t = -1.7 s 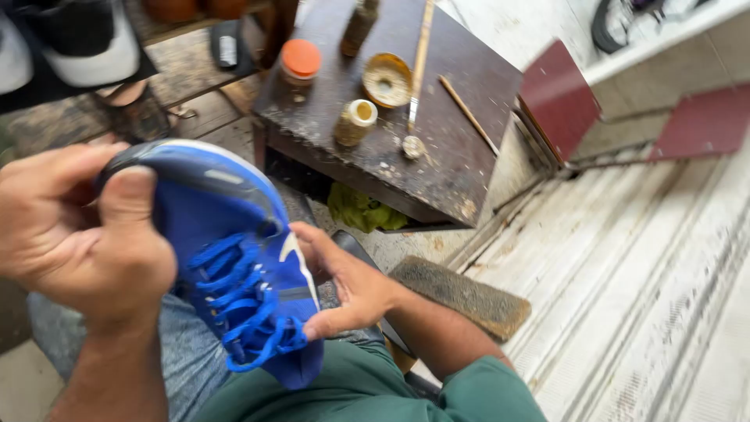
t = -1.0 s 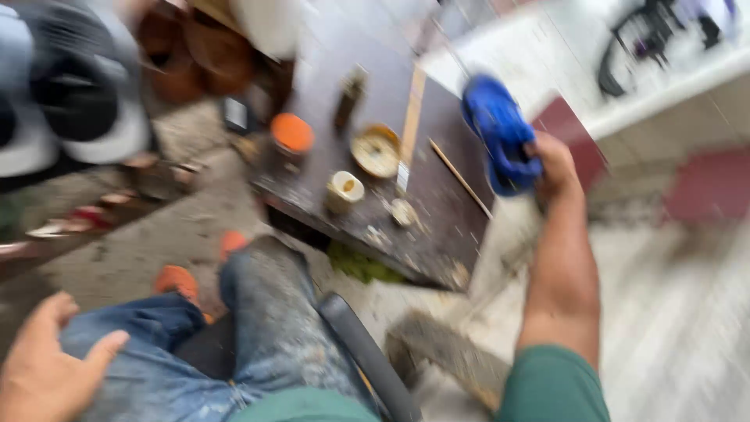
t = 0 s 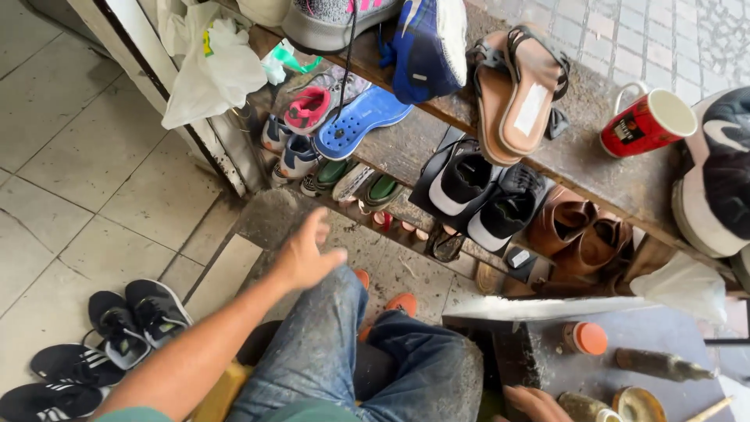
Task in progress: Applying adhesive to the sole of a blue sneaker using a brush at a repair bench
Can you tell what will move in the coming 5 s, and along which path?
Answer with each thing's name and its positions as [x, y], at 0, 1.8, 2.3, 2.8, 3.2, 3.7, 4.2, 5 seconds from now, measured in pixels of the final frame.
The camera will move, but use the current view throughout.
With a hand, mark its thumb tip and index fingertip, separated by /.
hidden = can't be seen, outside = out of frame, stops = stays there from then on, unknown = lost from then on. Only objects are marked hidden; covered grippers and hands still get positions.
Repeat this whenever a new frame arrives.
blue sneaker without sole: [429, 47] hidden [428, 62] [437, 117] [416, 310] [423, 345] [424, 329] [432, 322]
long wooden glue brush: [709, 411] [691, 410] outside outside outside outside outside outside
left hand: [344, 254]/[322, 207] [496, 163]/[489, 164] [408, 43]/[401, 54] [380, 172]/[380, 105] [372, 333]/[389, 280] [387, 356]/[403, 316] [394, 341]/[401, 311] [398, 335]/[402, 309]
right hand: [495, 415]/[502, 388] outside unknown

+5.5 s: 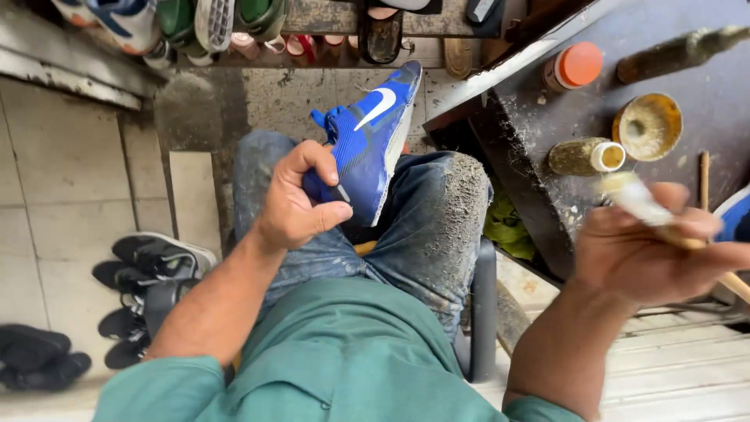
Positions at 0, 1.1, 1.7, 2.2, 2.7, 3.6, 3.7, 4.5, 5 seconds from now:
blue sneaker without sole: [363, 147] [365, 146] [352, 145] [365, 147] [350, 150] [357, 175] stops
long wooden glue brush: [697, 249] [572, 196] [552, 273] [574, 179] [551, 219] [582, 223] [583, 225] [586, 209] [558, 270]
left hand: [351, 212]/[327, 185] [348, 221]/[322, 198] [341, 201]/[316, 177] [338, 233]/[311, 205] [348, 211]/[326, 187] [350, 193]/[333, 129] [349, 194]/[333, 129] [353, 177]/[336, 113] [361, 161]/[341, 104]
right hand: [713, 264]/[689, 231] [465, 197]/[477, 186] [427, 244]/[443, 244] [459, 184]/[473, 176] [437, 229]/[452, 223] [459, 212]/[482, 211] [465, 210]/[486, 211] [469, 195]/[482, 198] [436, 217]/[447, 229]

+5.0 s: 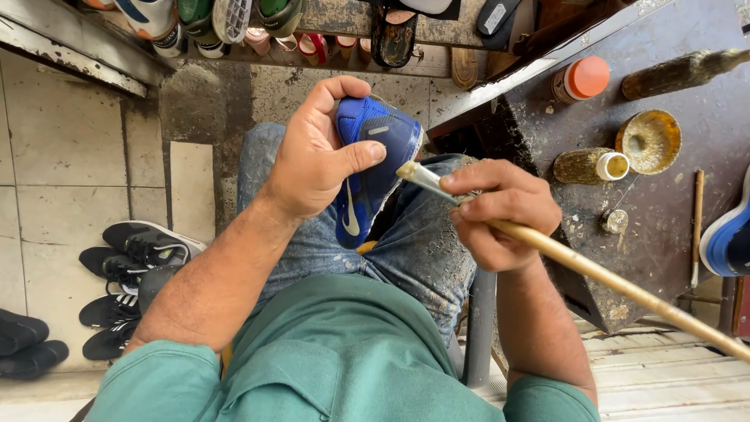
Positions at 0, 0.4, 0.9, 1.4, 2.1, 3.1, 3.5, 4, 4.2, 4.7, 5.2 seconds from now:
blue sneaker without sole: [375, 164] [370, 175] [372, 171] [378, 166] [372, 141] [354, 149] [367, 157] [450, 169] [458, 193] stops
long wooden glue brush: [574, 260] [571, 262] [573, 210] [602, 187] [558, 267] [583, 241] [582, 263] outside outside outside [743, 218]
left hand: [382, 150]/[366, 93] [370, 128]/[355, 84] [368, 124]/[355, 79] [373, 150]/[358, 87] [304, 167]/[281, 95] [332, 192]/[307, 134] [342, 160]/[340, 88] [439, 129]/[449, 79] [479, 141]/[479, 97] [492, 161]/[504, 119] [513, 143]/[518, 126]
right hand: [454, 207]/[465, 218] [446, 203]/[450, 210] [440, 191]/[456, 185] [489, 157]/[508, 153] [415, 216]/[433, 219] [464, 209]/[481, 212] [458, 216]/[467, 219] [651, 226]/[662, 222] [719, 205]/[704, 197] [635, 164]/[645, 153] [704, 191]/[707, 191]

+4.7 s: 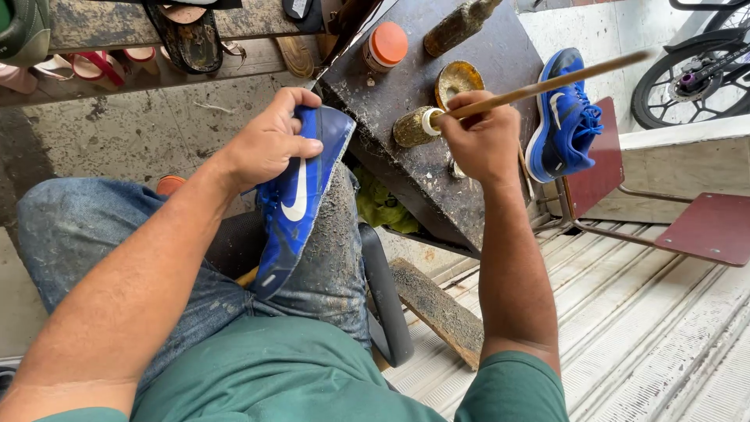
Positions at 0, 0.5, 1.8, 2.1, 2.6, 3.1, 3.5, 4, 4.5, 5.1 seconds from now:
long wooden glue brush: [541, 87] [536, 138] [486, 205] [490, 182] [483, 188] [452, 198] [440, 208] [449, 213] [489, 185] [457, 205]
left hand: [324, 151]/[320, 104] [339, 126]/[338, 108] [336, 133]/[338, 121] [337, 135]/[340, 124] [337, 135]/[340, 122] [334, 132]/[337, 121] [336, 131]/[337, 119] [335, 131]/[336, 121] [332, 132]/[334, 119] [305, 114]/[311, 107]
right hand: [447, 116]/[450, 105] [506, 124]/[508, 123] [405, 167]/[418, 169] [415, 157]/[427, 160] [399, 165]/[413, 169] [374, 197]/[387, 196] [367, 209]/[379, 208] [375, 199]/[391, 201] [416, 153]/[426, 156] [370, 180]/[379, 188]

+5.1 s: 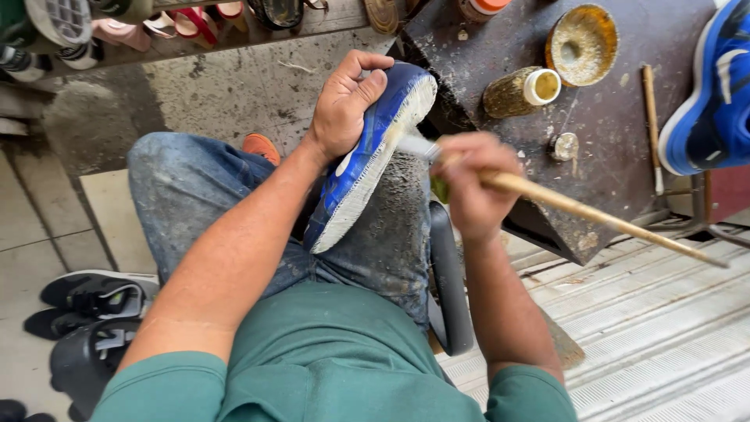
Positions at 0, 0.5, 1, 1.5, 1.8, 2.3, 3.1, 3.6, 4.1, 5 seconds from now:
blue sneaker without sole: [369, 158] [363, 153] [367, 156] [368, 165] [365, 161] [366, 158] [385, 149] [388, 145] [385, 150] [387, 152]
long wooden glue brush: [560, 202] [520, 221] [589, 164] [569, 171] [519, 244] outside [690, 112] [538, 236] [536, 214] [563, 204]
left hand: [383, 74]/[391, 67] [364, 68]/[376, 62] [375, 78]/[384, 70] [391, 83]/[400, 74] [389, 82]/[394, 73] [379, 105]/[366, 115] [419, 81]/[408, 81] [419, 88]/[407, 95] [416, 90]/[399, 103] [414, 91]/[390, 107]
right hand: [450, 159]/[459, 170] [391, 202]/[395, 211] [470, 127]/[482, 128] [458, 143]/[468, 144] [399, 238]/[408, 234] [620, 90]/[609, 87] [660, 94]/[661, 92] [462, 230]/[474, 218] [459, 199]/[473, 192] [464, 176]/[479, 176]

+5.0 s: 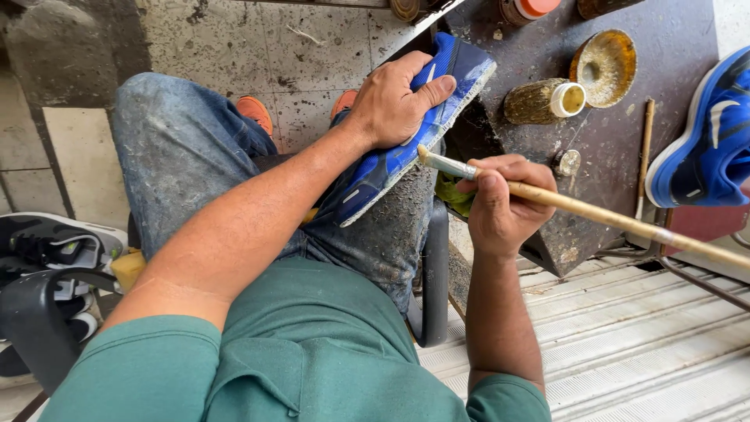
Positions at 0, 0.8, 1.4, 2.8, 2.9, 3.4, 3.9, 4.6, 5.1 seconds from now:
blue sneaker without sole: [410, 135] [416, 131] [411, 135] [415, 134] [415, 132] [412, 132] [388, 141] [356, 176] [354, 124]
long wooden glue brush: [586, 211] [518, 294] [605, 203] [571, 200] [559, 218] [549, 230] [520, 214] [562, 293] [603, 191]
left hand: [451, 78]/[421, 90] [452, 75]/[429, 86] [452, 81]/[423, 89] [458, 83]/[432, 84] [459, 83]/[434, 82] [420, 100]/[414, 100] [378, 187]/[390, 143] [339, 201]/[369, 165] [330, 155]/[365, 114]
right hand: [492, 171]/[506, 173] [410, 245]/[428, 243] [511, 158]/[528, 162] [484, 183]/[502, 179] [471, 194]/[490, 193] [474, 204]/[484, 202] [473, 191]/[479, 189] [446, 262]/[466, 270] [473, 166]/[497, 164]

